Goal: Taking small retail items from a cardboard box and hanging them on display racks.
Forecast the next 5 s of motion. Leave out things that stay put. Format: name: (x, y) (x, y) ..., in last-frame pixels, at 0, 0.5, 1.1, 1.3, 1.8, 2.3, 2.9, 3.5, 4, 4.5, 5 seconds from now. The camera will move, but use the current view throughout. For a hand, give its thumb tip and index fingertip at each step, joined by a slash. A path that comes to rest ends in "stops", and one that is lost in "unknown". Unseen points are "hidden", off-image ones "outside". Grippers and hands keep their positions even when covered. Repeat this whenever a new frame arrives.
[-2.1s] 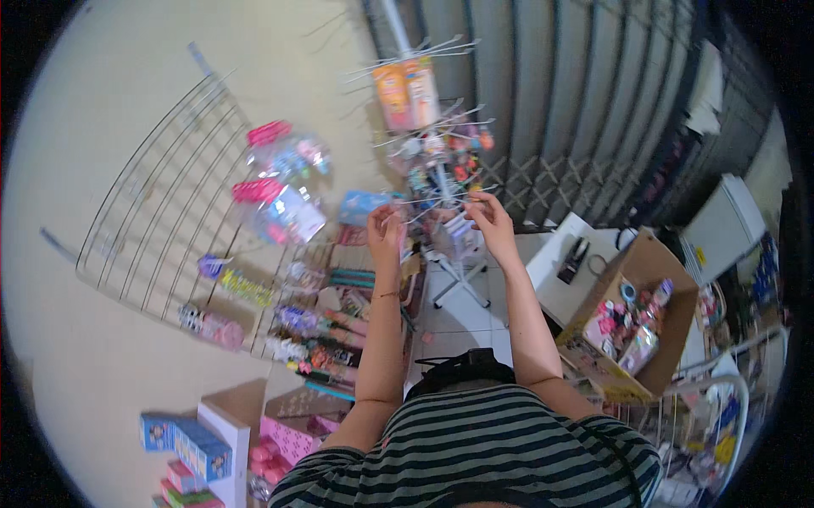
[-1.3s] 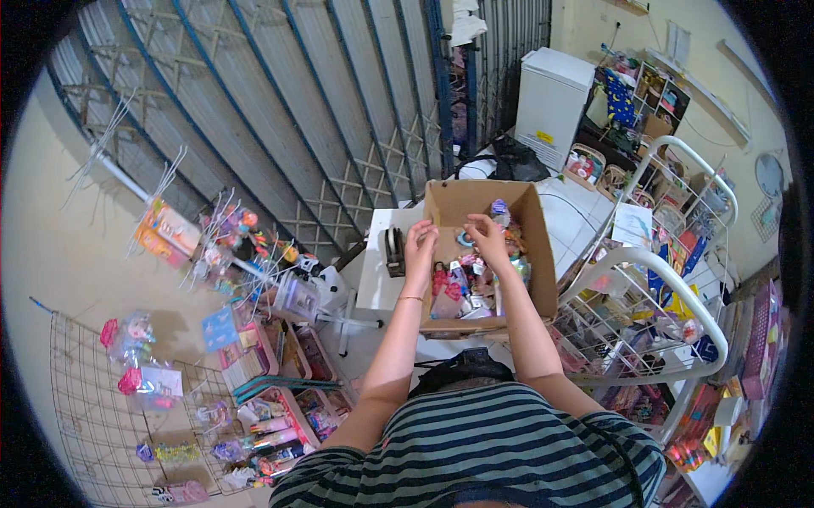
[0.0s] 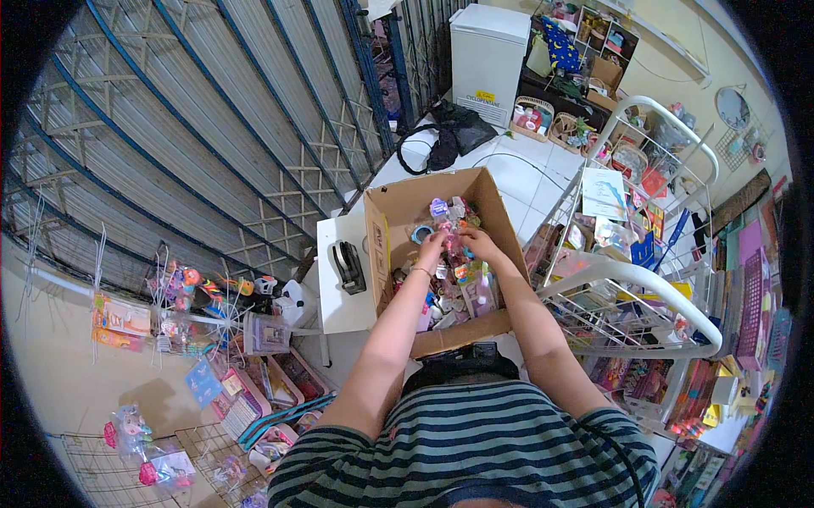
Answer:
purple-topped packet of pink hair accessories: (444, 227) (418, 222) (391, 231) (391, 229) (396, 230) (394, 231) (395, 230) (394, 230) (394, 229) (377, 238) (378, 242)
white-tagged dark blue hair clips: hidden hidden hidden hidden hidden hidden hidden (432, 281) (437, 258) (437, 246) (447, 241)
left hand: (444, 231)/(445, 235) (417, 230)/(412, 225) (403, 247)/(398, 240) (404, 245)/(398, 239) (406, 243)/(402, 238) (404, 244)/(399, 239) (405, 244)/(399, 239) (407, 242)/(401, 236) (404, 241)/(400, 235) (385, 241)/(382, 233) (380, 245)/(382, 240)
right hand: (458, 238)/(454, 233) (443, 227)/(434, 228) (423, 256)/(422, 251) (426, 252)/(425, 248) (427, 267)/(424, 256) (426, 279)/(423, 272) (438, 295)/(437, 293) (440, 283)/(437, 280) (441, 254)/(444, 253) (437, 240)/(437, 237) (444, 227)/(440, 225)

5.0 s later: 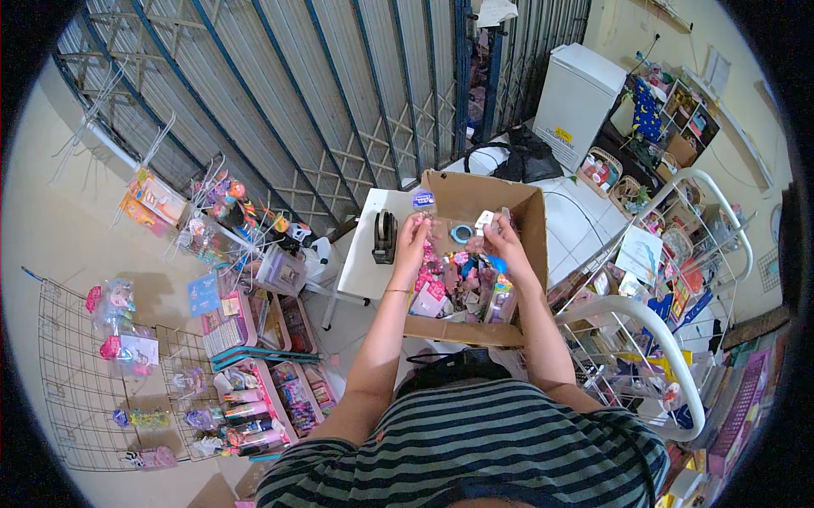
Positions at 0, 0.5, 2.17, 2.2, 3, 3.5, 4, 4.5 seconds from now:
purple-topped packet of pink hair accessories: (425, 217) (423, 223) (148, 412) stops
white-tagged dark blue hair clips: (487, 239) (467, 236) (150, 397) (149, 397) (148, 398) (149, 398) (160, 399) (213, 427)
left hand: (426, 221)/(428, 218) (424, 225)/(428, 222) (143, 409)/(145, 405) (143, 410)/(145, 406) (142, 420)/(145, 411) (140, 418)/(144, 410) (134, 423)/(142, 418) (191, 441)/(191, 444)
right hand: (489, 225)/(486, 223) (472, 219)/(472, 218) (141, 392)/(139, 389) (140, 393)/(138, 390) (139, 396)/(137, 394) (138, 396)/(137, 394) (148, 398)/(147, 396) (207, 424)/(206, 423)

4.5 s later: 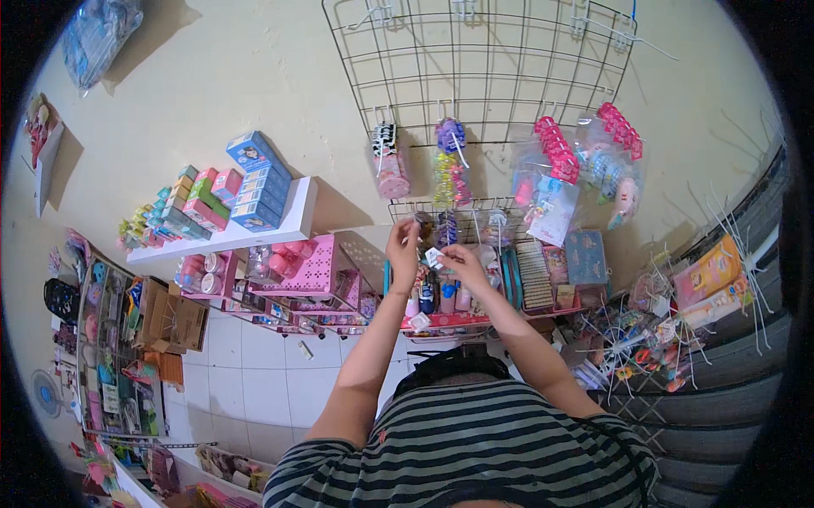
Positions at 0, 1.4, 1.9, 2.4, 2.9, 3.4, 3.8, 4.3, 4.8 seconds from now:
white-tagged dark blue hair clips: (435, 263) (419, 271) (418, 267) (421, 267) (419, 267) hidden hidden hidden hidden
left hand: (419, 226)/(415, 221) (412, 266)/(413, 264) (411, 256)/(410, 256) (424, 273)/(423, 273) (424, 278)/(422, 279) (511, 286)/(512, 285) (602, 400)/(603, 396) outside outside
right hand: (440, 258)/(441, 253) (421, 267)/(423, 264) (421, 261)/(425, 262) (428, 280)/(430, 274) (434, 297)/(434, 289) (528, 314)/(535, 304) (601, 448)/(613, 445) outside outside

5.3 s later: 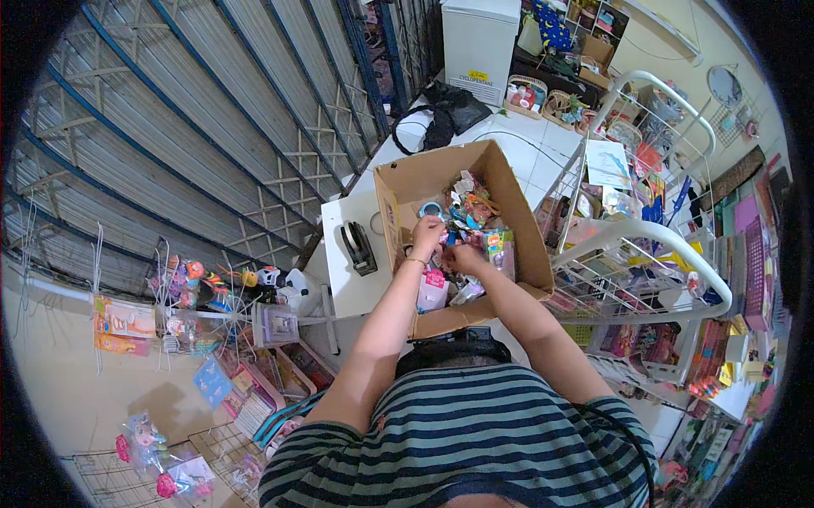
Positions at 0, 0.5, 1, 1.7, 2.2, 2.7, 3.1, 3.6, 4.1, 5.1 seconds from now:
white-tagged blue and green hair clips: hidden hidden hidden (464, 211) (462, 207) (443, 208) (431, 208) (428, 209) (431, 209) (325, 224)
white-tagged red hair clips: hidden hidden hidden hidden hidden hidden hidden (464, 195) (467, 198) (359, 219)
left hand: (443, 223)/(438, 220) (442, 223)/(437, 221) (439, 222)/(433, 218) (434, 221)/(431, 217) (436, 217)/(433, 214) (448, 207)/(445, 204) (427, 204)/(429, 204) (423, 207)/(426, 205) (426, 206)/(428, 204) (312, 223)/(317, 216)
right hand: (446, 261)/(445, 253) (444, 275)/(442, 260) (449, 262)/(446, 253) (464, 203)/(466, 199) (472, 197)/(471, 192) (453, 200)/(448, 196) (475, 187)/(477, 177) (469, 195)/(469, 191) (473, 188)/(476, 181) (359, 192)/(358, 189)

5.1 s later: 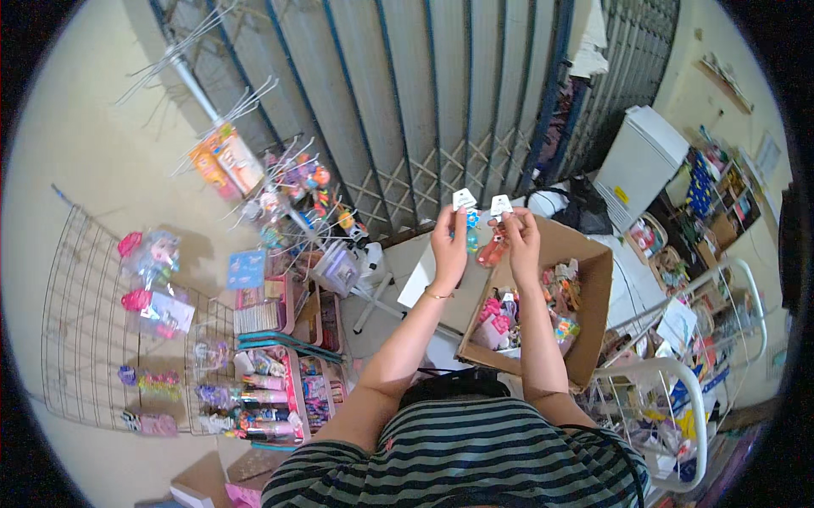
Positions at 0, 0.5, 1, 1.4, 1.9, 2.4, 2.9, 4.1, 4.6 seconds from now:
white-tagged blue and green hair clips: (469, 218) (342, 195) (280, 146) (267, 133) (266, 136) (265, 141) (279, 119) (261, 130) (260, 143)
white-tagged red hair clips: (496, 234) (388, 190) (302, 143) (286, 124) (282, 131) (254, 134) (245, 144) hidden hidden
left hand: (462, 211)/(467, 209) (331, 186)/(338, 186) (271, 140)/(276, 138) (258, 128)/(260, 129) (255, 132)/(256, 132) (256, 137)/(258, 138) (267, 111)/(272, 118) (261, 136)/(254, 134) (298, 165)/(276, 161)
right hand: (508, 215)/(508, 213) (391, 167)/(392, 164) (300, 119)/(302, 116) (278, 102)/(280, 101) (269, 111)/(270, 112) (252, 123)/(260, 122) (274, 102)/(274, 100) (256, 119)/(255, 116) (308, 139)/(309, 130)

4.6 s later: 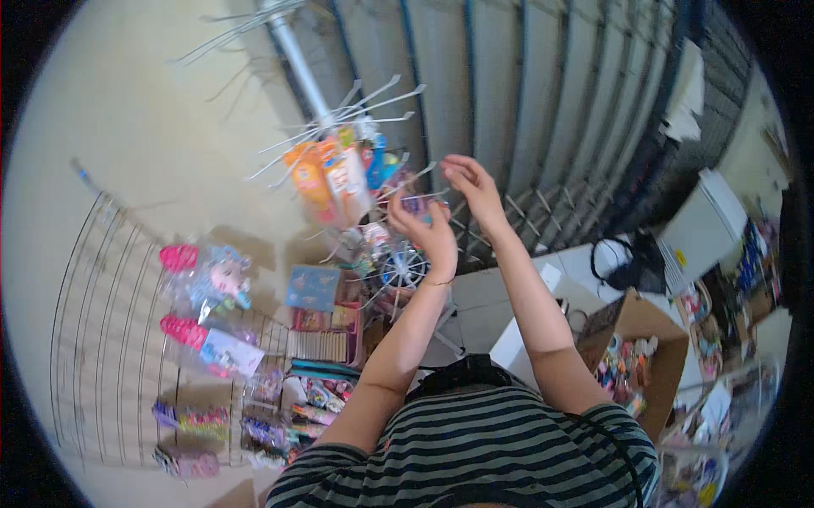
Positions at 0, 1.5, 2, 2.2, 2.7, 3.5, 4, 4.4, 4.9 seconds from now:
packaged purple comb: hidden (612, 412) (620, 388) (612, 366) (619, 355) (623, 341) (622, 314) (541, 263) (396, 228)
packaged blue comb: hidden hidden (614, 412) (614, 412) (614, 412) (600, 401) (633, 359) (597, 290) (471, 231)
left hand: (430, 203)/(403, 191) (622, 388)/(625, 379) (617, 392)/(619, 386) (612, 371)/(614, 366) (621, 358)/(620, 353) (623, 347)/(623, 342) (622, 322)/(622, 311) (547, 270)/(542, 260) (395, 227)/(395, 220)
right hand: (450, 174)/(448, 160) (635, 394)/(633, 391) (648, 375)/(650, 372) (635, 385)/(637, 380) (630, 387)/(631, 383) (613, 403)/(617, 396) (650, 351)/(651, 345) (617, 274)/(619, 267) (487, 199)/(483, 192)

